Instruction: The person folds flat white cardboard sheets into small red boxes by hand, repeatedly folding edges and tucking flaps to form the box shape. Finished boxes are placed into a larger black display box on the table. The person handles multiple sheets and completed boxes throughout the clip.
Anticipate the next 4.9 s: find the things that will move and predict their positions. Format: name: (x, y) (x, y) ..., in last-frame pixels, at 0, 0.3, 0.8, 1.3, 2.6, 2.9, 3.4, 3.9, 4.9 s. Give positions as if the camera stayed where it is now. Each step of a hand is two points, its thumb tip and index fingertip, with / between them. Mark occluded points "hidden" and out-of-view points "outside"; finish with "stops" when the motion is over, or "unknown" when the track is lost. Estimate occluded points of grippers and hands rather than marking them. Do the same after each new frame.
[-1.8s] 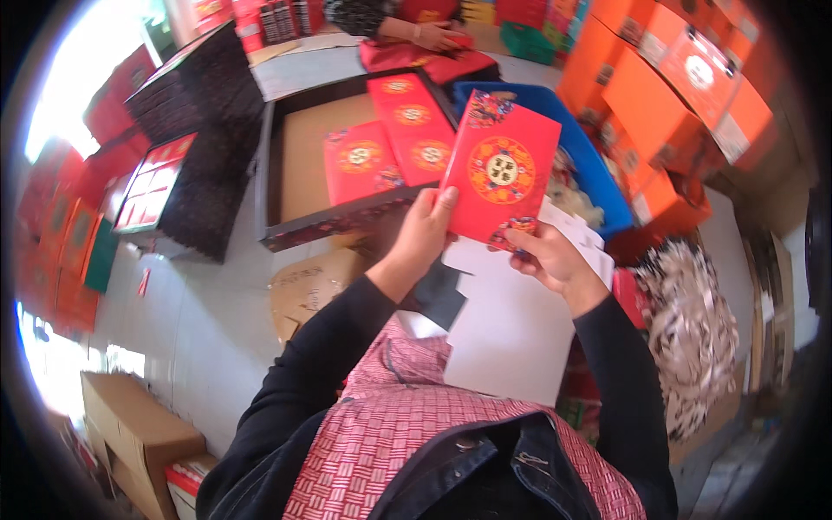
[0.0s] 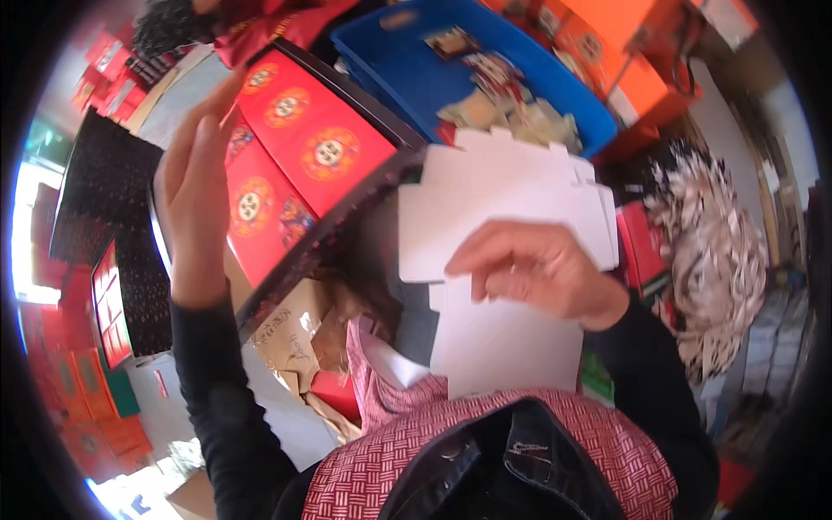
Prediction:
red and white cardboard box blank: (504, 247) (504, 247) (489, 251) (501, 287) (515, 360) (503, 361) (499, 365) (497, 368) (428, 232)
left hand: (205, 121)/(230, 84) outside (465, 418)/(482, 394) (466, 441)/(474, 434) (490, 390)/(484, 368) (488, 389)/(483, 369) (473, 380)/(475, 366) (466, 372)/(468, 360) (526, 343)/(516, 312)
right hand: (488, 288)/(462, 274) (613, 244)/(591, 231) (564, 392)/(557, 380) (616, 431)/(605, 398) (508, 349)/(481, 319) (502, 363)/(476, 329) (517, 385)/(482, 354) (528, 394)/(483, 365) (553, 333)/(559, 297)

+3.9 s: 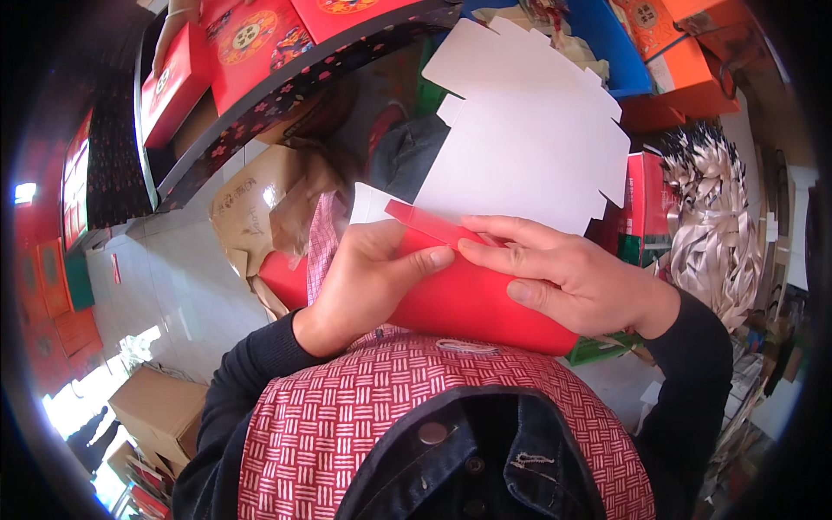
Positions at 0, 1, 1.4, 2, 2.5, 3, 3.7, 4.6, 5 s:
red and white cardboard box blank: (468, 283) (466, 145) (454, 137) (444, 134) (448, 134) (460, 149) (459, 148) (502, 180) (497, 210)
left hand: (443, 253)/(447, 243) (517, 242)/(512, 205) (512, 235)/(513, 187) (498, 223)/(503, 189) (504, 235)/(504, 198) (520, 243)/(521, 198) (519, 245)/(522, 205) (447, 363)/(467, 324) (469, 221)/(446, 129)
right hand: (514, 298)/(468, 242) (549, 242)/(563, 201) (555, 217)/(552, 186) (557, 222)/(555, 192) (549, 223)/(549, 197) (566, 230)/(553, 204) (556, 229)/(546, 218) (546, 201)/(552, 173) (579, 211)/(621, 155)

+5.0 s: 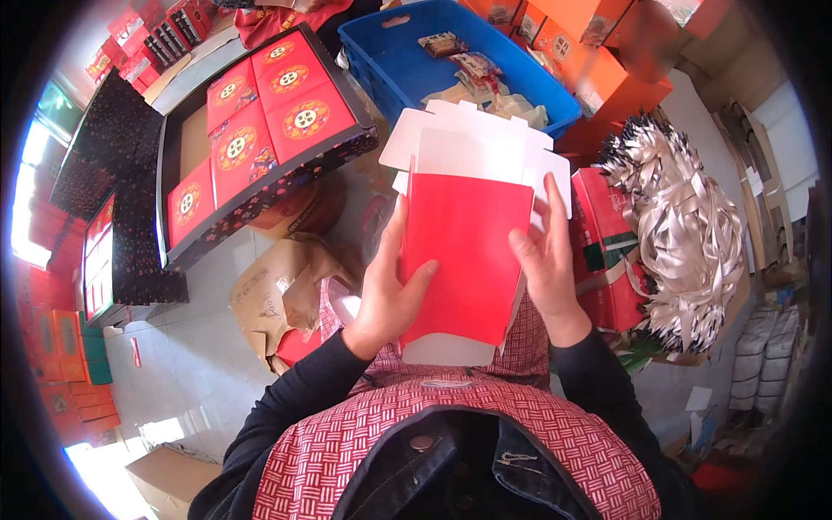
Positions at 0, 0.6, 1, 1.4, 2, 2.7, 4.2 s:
red and white cardboard box blank: (463, 257) (454, 246) (452, 239) (451, 236) (453, 239) (455, 243) (434, 221)
left hand: (434, 265)/(401, 198) (410, 174)/(419, 164) (409, 175)/(421, 166) (420, 181)/(406, 155) (414, 187)/(413, 162) (414, 179)/(417, 167) (376, 259)/(377, 239)
right hand: (514, 232)/(546, 178) (513, 181)/(499, 167) (503, 150)/(499, 163) (449, 165)/(429, 154) (484, 123)/(469, 115) (487, 168)/(484, 164) (526, 115)/(522, 115)

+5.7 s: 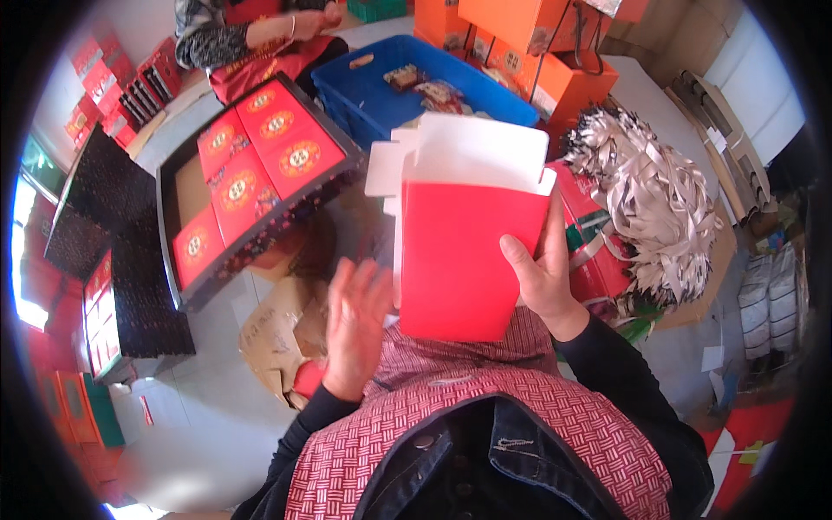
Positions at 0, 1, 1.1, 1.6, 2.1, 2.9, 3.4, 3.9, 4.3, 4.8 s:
red and white cardboard box blank: (468, 255) (459, 264) (458, 257) (452, 255) (458, 260) (460, 265) (460, 275) (420, 179) (321, 166) (160, 179)
left hand: (345, 306)/(350, 260) (413, 225)/(426, 225) (416, 224)/(429, 221) (416, 227)/(408, 202) (416, 231)/(424, 219) (408, 229)/(416, 223) (434, 236)/(429, 232) (319, 178)/(367, 159) (290, 201)/(294, 199) (142, 204)/(149, 209)
right hand: (508, 238)/(541, 173) (470, 199)/(481, 206) (457, 202)/(460, 208) (456, 209)/(433, 201) (450, 211)/(436, 211) (501, 214)/(490, 205) (512, 219)/(493, 206) (439, 202)/(425, 167) (348, 192)/(348, 192) (381, 204)/(377, 196)

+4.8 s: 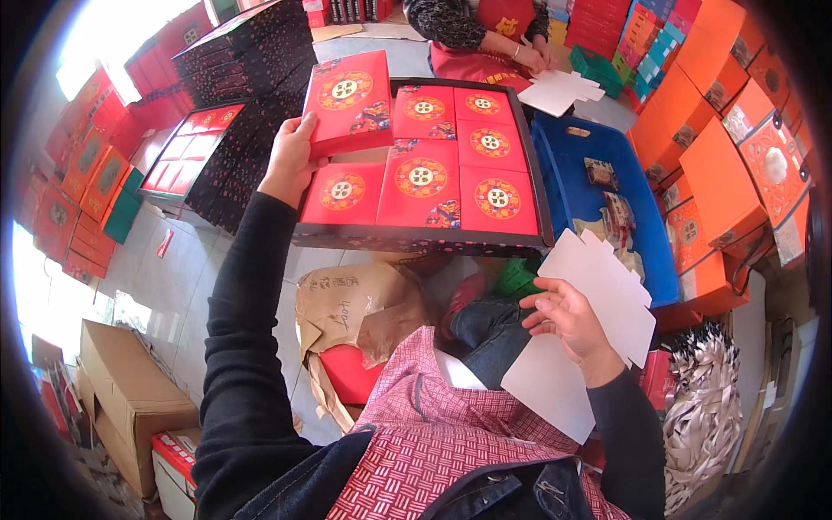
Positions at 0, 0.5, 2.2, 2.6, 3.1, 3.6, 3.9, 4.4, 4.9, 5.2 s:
red and white cardboard box blank: (347, 100) (420, 304) hidden (475, 271) stops
red and white cardboard box blank: (585, 325) (585, 325) (581, 336) (575, 335) (575, 347) (583, 385) (575, 437) (541, 422) (548, 409) (544, 410)
left hand: (315, 109)/(317, 117) (354, 302)/(375, 285) (438, 284)/(435, 276) (490, 288)/(494, 286) (530, 309)/(534, 308) (514, 449)/(533, 436) (512, 485)/(521, 472) (530, 400)/(527, 395) (527, 397)/(529, 361) (528, 409)/(526, 385)
right hand: (539, 299)/(536, 283) (590, 330)/(576, 319) (597, 383)/(600, 367) (594, 373)/(598, 359) (559, 491)/(570, 481) (558, 471)/(563, 467) (623, 363)/(628, 348) (586, 400)/(574, 394) (580, 377)/(574, 382) (572, 374)/(552, 371)

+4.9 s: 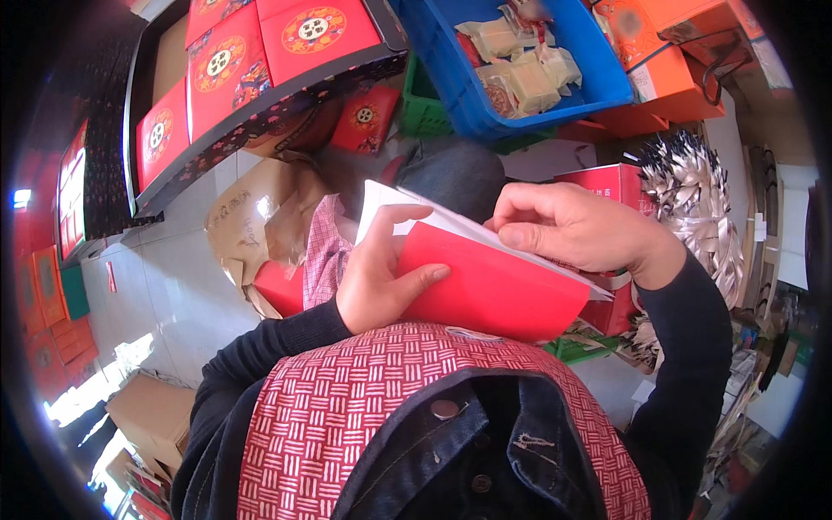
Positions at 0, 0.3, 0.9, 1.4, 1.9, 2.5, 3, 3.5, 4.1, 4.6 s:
red and white cardboard box blank: (481, 276) (473, 279) (447, 283) (448, 279) (443, 275) (433, 282) (422, 285) (413, 282) (427, 284) (575, 213)
left hand: (442, 269)/(429, 217) (449, 285)/(438, 250) (436, 283)/(431, 247) (435, 287)/(429, 236) (433, 284)/(420, 253) (426, 295)/(413, 258) (410, 281)/(416, 263) (403, 268)/(413, 257) (405, 264)/(417, 250) (577, 61)/(553, 26)
right hand: (498, 235)/(500, 237) (479, 236)/(457, 229) (459, 287)/(447, 237) (459, 271)/(446, 225) (454, 254)/(449, 214) (439, 263)/(436, 222) (439, 274)/(429, 232) (455, 287)/(420, 247) (472, 294)/(433, 263) (613, 292)/(614, 234)

